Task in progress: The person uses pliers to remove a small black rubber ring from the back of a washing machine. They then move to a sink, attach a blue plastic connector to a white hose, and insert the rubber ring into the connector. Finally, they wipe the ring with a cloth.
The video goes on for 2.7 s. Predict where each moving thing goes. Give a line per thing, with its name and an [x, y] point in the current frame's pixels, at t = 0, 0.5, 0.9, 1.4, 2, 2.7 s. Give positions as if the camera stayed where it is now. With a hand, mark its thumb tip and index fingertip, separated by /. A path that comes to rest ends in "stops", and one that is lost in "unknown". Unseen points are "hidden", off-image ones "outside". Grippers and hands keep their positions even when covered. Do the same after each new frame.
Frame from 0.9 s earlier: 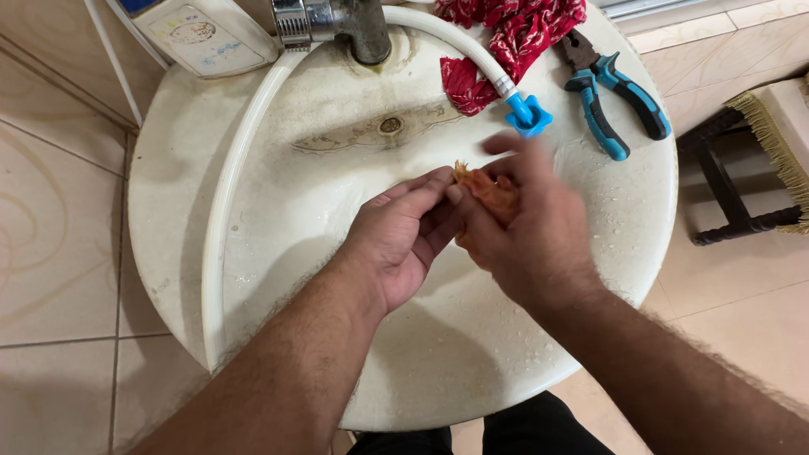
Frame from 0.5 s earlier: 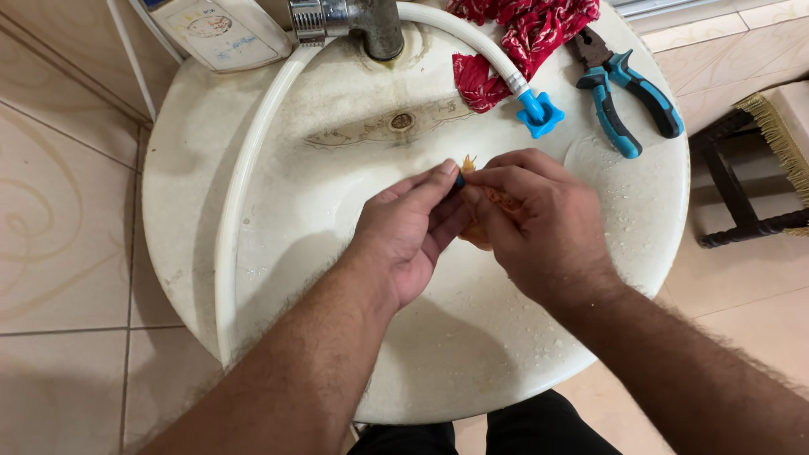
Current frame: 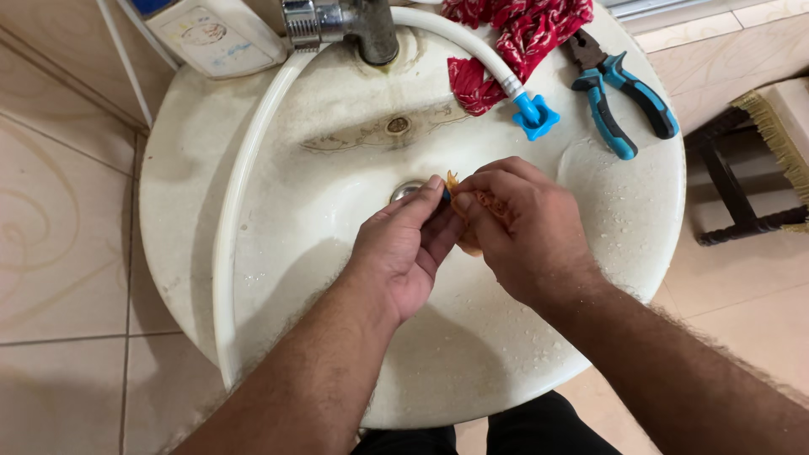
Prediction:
orange cloth: [479, 212] [475, 218] [486, 213] [490, 194] [488, 209] [522, 223]
small black and blue rubber ring: [446, 193] [446, 190] [454, 198] [459, 196] [464, 194] [467, 171]
left hand: [433, 182]/[442, 187] [435, 181]/[442, 189] [443, 183]/[449, 196] [446, 184]/[452, 187] [451, 184]/[457, 186] [461, 161]/[463, 161]
right hand: [464, 207]/[467, 198] [467, 211]/[461, 199] [470, 193]/[477, 187] [463, 186]/[481, 177] [473, 171]/[491, 165] [514, 151]/[558, 117]

